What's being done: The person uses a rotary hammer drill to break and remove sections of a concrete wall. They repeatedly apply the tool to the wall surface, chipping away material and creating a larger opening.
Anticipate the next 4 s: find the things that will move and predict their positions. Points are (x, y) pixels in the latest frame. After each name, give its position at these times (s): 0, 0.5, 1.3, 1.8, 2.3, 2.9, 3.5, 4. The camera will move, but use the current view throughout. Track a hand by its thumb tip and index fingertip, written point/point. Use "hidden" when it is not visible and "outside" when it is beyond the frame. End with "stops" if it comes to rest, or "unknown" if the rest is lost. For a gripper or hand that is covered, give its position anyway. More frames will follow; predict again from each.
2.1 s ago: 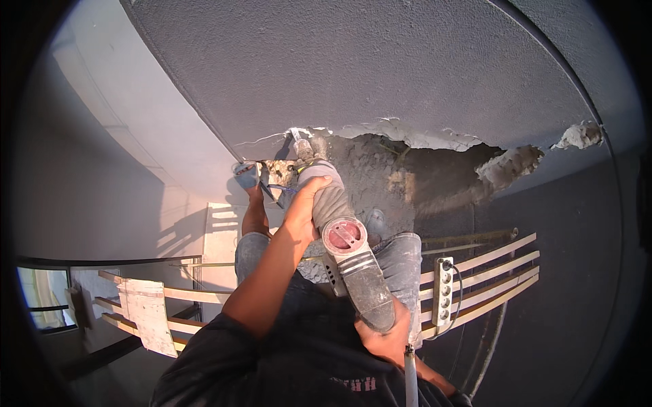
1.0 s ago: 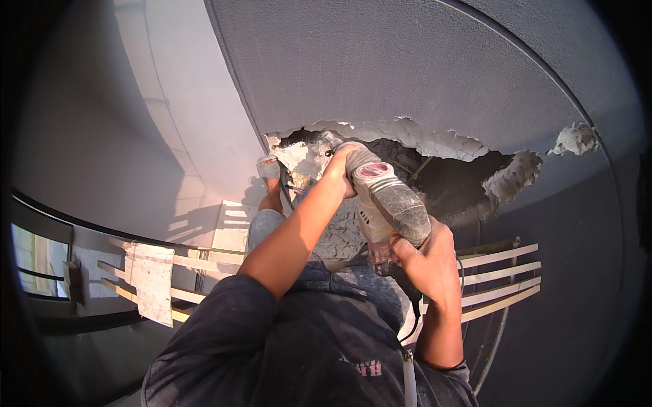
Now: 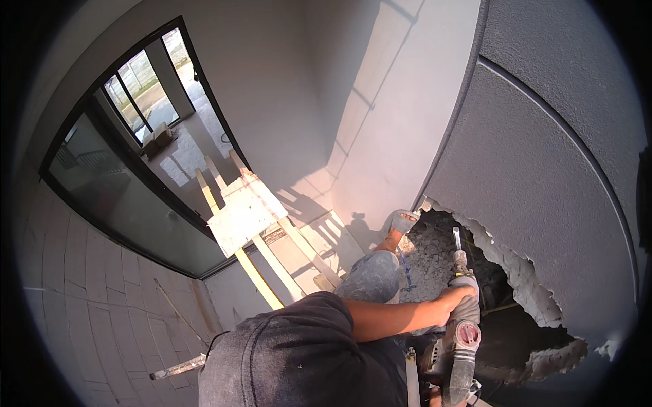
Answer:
rotary hammer drill: (464, 334) (452, 321) (427, 267) (409, 245) (404, 238) (407, 237) (431, 285) (420, 255)
left hand: (476, 292)/(469, 296) (463, 280)/(461, 289) (437, 233)/(437, 241) (419, 215)/(426, 229) (410, 203)/(423, 219) (417, 205)/(425, 221) (442, 254)/(443, 261) (424, 219)/(431, 227)
right hand: (439, 380)/(452, 369) (431, 379)/(439, 371) (410, 310)/(423, 300) (385, 283)/(401, 278) (380, 262)/(388, 261) (386, 261)/(398, 260) (410, 331)/(424, 323) (405, 295)/(422, 290)

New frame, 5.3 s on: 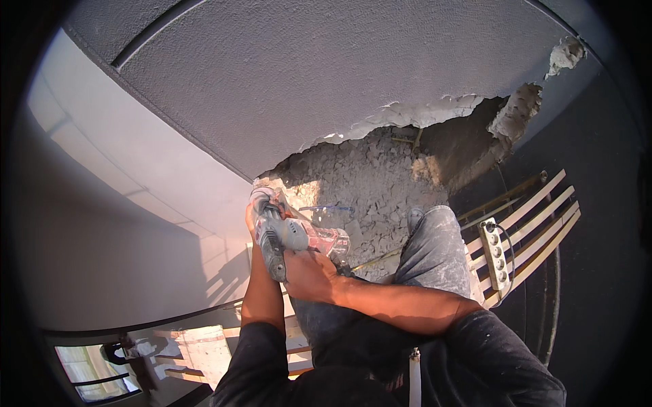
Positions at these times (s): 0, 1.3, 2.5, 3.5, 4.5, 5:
rotary hammer drill: (281, 230) (336, 241) (324, 243) (464, 248) (479, 242) (483, 242)
left hand: (253, 200)/(274, 194) (315, 205)/(326, 206) (297, 214)/(309, 212) (442, 194)/(437, 192) (452, 182)/(465, 186) (458, 179)/(464, 185)
right hand: (294, 276)/(294, 261) (358, 299)/(365, 272) (359, 293)/(362, 266) (476, 320)/(474, 309) (499, 312)/(493, 300) (501, 307)/(495, 294)

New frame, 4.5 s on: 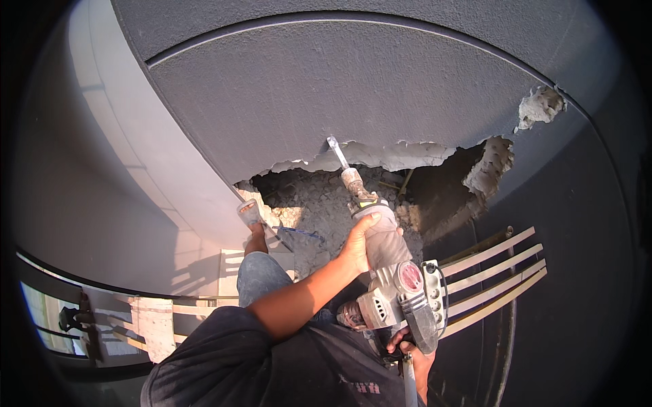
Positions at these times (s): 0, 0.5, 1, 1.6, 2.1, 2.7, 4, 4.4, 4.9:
rotary hammer drill: (393, 273) (402, 275) (405, 269) (408, 267) (408, 257) (411, 250) stops
left hand: (376, 215)/(393, 222) (386, 215)/(396, 223) (390, 212)/(398, 218) (390, 200)/(401, 210) (388, 193)/(401, 203) (384, 183)/(401, 195) (378, 179)/(396, 192) stops
right hand: (406, 345)/(404, 332) (413, 342)/(411, 329) (420, 334)/(418, 326) (434, 333)/(435, 322) (442, 328)/(441, 318) (442, 328)/(444, 316) (441, 320)/(441, 309) (441, 317)/(440, 307) (437, 315)/(436, 307)

